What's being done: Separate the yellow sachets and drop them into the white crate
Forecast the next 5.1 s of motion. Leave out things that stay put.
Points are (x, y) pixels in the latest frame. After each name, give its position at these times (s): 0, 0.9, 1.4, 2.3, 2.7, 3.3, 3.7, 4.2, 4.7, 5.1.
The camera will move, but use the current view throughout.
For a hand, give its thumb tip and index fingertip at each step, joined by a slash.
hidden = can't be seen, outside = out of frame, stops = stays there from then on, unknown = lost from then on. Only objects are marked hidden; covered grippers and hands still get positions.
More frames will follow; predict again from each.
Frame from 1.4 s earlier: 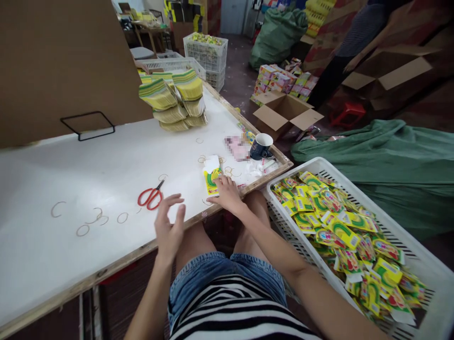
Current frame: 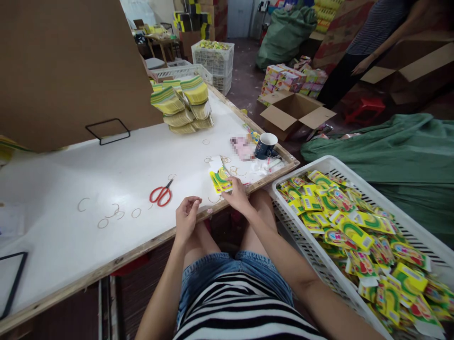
yellow sachet: (220, 179) (220, 179) (220, 179) (220, 194) (221, 203) (227, 207) (233, 219) (232, 217) (235, 216) (252, 208)
left hand: (198, 201)/(199, 200) (199, 202)/(199, 201) (200, 203)/(200, 202) (212, 196)/(217, 188) (217, 199)/(223, 196) (227, 208)/(217, 189) (231, 218)/(222, 192) (231, 217)/(230, 198) (233, 213)/(229, 194) (245, 206)/(237, 188)
right hand: (224, 193)/(225, 181) (223, 193)/(224, 182) (221, 190)/(225, 178) (231, 191)/(232, 189) (227, 204)/(227, 201) (234, 205)/(234, 190) (237, 202)/(236, 202) (235, 208)/(232, 198) (238, 202)/(233, 194) (254, 198)/(251, 190)

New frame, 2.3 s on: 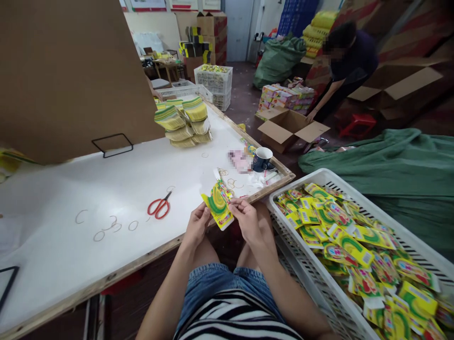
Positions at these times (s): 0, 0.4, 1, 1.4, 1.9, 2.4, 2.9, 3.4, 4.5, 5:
yellow sachet: (219, 206) (219, 215) (225, 219) (230, 232) (229, 230) (232, 229) (250, 221) hidden hidden hidden
yellow sachet: hidden hidden (222, 187) (222, 187) (222, 187) (222, 187) (222, 187) (222, 187) (217, 199) (220, 206)
left hand: (210, 208)/(216, 200) (215, 211)/(222, 208) (225, 220)/(215, 202) (228, 230)/(221, 204) (228, 230)/(228, 211) (230, 226)/(227, 207) (242, 218)/(235, 200) (221, 205)/(226, 190) (217, 203)/(219, 196) (218, 208)/(222, 202)
right hand: (229, 203)/(230, 201) (225, 217)/(225, 213) (231, 218)/(232, 202) (235, 214)/(234, 215) (233, 221)/(230, 211) (235, 215)/(231, 207) (251, 211)/(248, 202) (274, 195)/(271, 197) (227, 216)/(220, 195) (222, 213)/(225, 199)

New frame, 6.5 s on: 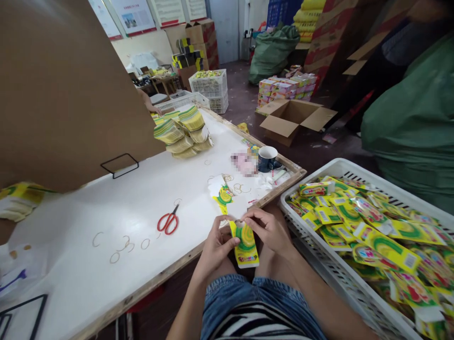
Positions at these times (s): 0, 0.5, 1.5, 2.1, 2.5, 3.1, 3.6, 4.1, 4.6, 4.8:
yellow sachet: (245, 244) (242, 234) (239, 235) (255, 229) (322, 182) hidden hidden hidden hidden hidden
yellow sachet: (223, 195) (223, 195) (223, 195) (223, 195) (223, 195) (223, 195) (223, 195) (224, 196) (229, 201) (227, 212)
left hand: (241, 239)/(232, 218) (238, 232)/(233, 214) (235, 231)/(229, 212) (254, 222)/(248, 204) (239, 209)/(235, 199) (233, 211)/(230, 200) (233, 216)/(232, 206) (233, 217)/(233, 208) (222, 211)/(220, 204) (220, 213)/(222, 203)
right hand: (245, 220)/(243, 221) (246, 223)/(240, 213) (244, 214)/(239, 211) (259, 212)/(255, 207) (331, 191)/(335, 194) (296, 189)/(296, 188) (234, 197)/(234, 191) (235, 197)/(235, 196) (240, 195)/(240, 197) (236, 206)/(236, 207)

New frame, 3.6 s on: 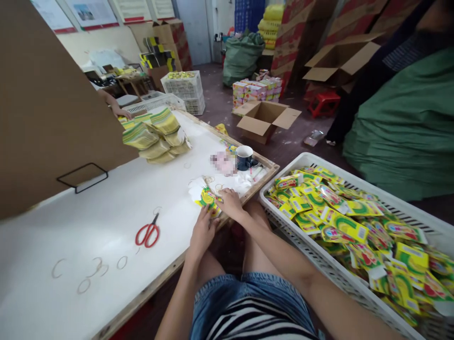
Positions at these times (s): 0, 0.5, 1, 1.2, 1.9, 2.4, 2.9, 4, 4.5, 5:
yellow sachet: (206, 198) (206, 200) (210, 205) (208, 216) (207, 224) (208, 223) (210, 237) (220, 245) (220, 241) (219, 239)
left hand: (216, 219)/(215, 209) (217, 220)/(216, 211) (204, 216)/(202, 208) (201, 218)/(204, 208) (203, 219)/(205, 218) (209, 225)/(191, 214) (209, 236)/(201, 215) (219, 245)/(209, 218) (220, 239)/(215, 220) (219, 239)/(214, 220)
right hand: (216, 200)/(216, 194) (217, 200)/(216, 199) (221, 198)/(222, 199) (218, 209)/(218, 210) (212, 223)/(214, 224) (216, 223)/(218, 222) (218, 234)/(213, 210) (223, 224)/(218, 208) (224, 230)/(218, 217) (223, 230)/(218, 216)

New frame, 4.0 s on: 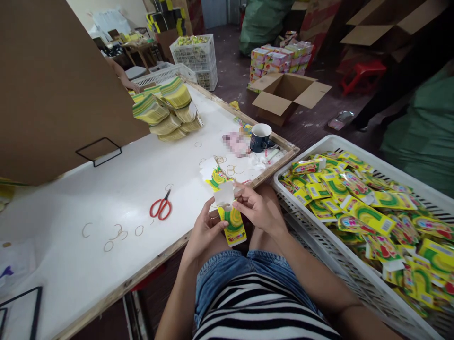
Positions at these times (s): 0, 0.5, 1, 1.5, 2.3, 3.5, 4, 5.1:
yellow sachet: (232, 223) (231, 219) (229, 217) (232, 222) (369, 205) hidden hidden hidden
white plastic crate of sachets: (367, 221) (367, 221) (367, 221) (367, 221) (367, 221) (367, 221) (387, 210) (375, 217)
left hand: (229, 223)/(219, 197) (230, 218)/(225, 199) (229, 217)/(224, 199) (232, 220)/(226, 201) (231, 201)/(226, 191) (233, 197)/(228, 189) (295, 202)/(303, 193) (291, 196)/(308, 196)
right hand: (233, 203)/(229, 187) (234, 210)/(228, 196) (233, 209)/(228, 195) (287, 203)/(275, 203) (377, 207)/(385, 200) (385, 226)/(400, 222) outside outside

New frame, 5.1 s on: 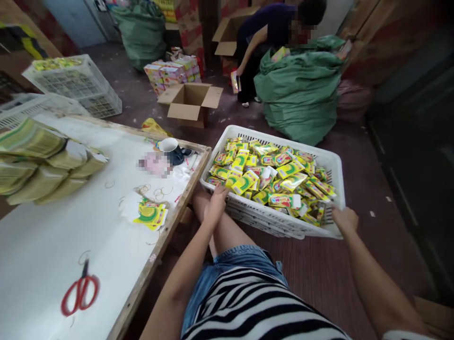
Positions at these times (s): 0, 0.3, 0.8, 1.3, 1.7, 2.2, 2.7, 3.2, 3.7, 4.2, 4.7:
yellow sachet: (149, 214) (149, 214) (149, 214) (149, 214) (147, 216) (148, 229) (150, 243) (154, 240) (165, 260) (176, 255) (176, 243)
left hand: (223, 194)/(234, 187) (226, 196)/(232, 189) (208, 222)/(213, 214) (164, 223)/(154, 214) (159, 231)/(150, 218) (130, 239)/(130, 229) (137, 252)/(150, 232) (147, 243)/(131, 237) (159, 261)/(151, 245) (169, 256)/(155, 233) (175, 248)/(168, 231)
right hand: (331, 202)/(337, 206) (334, 200)/(343, 200) (247, 187)/(245, 187) (207, 196)/(205, 199) (154, 223)/(156, 213) (155, 217)/(156, 215) (155, 236)/(160, 232) (160, 237)/(165, 237) (162, 243)/(157, 238) (169, 228)/(172, 228) (177, 235)/(168, 224)

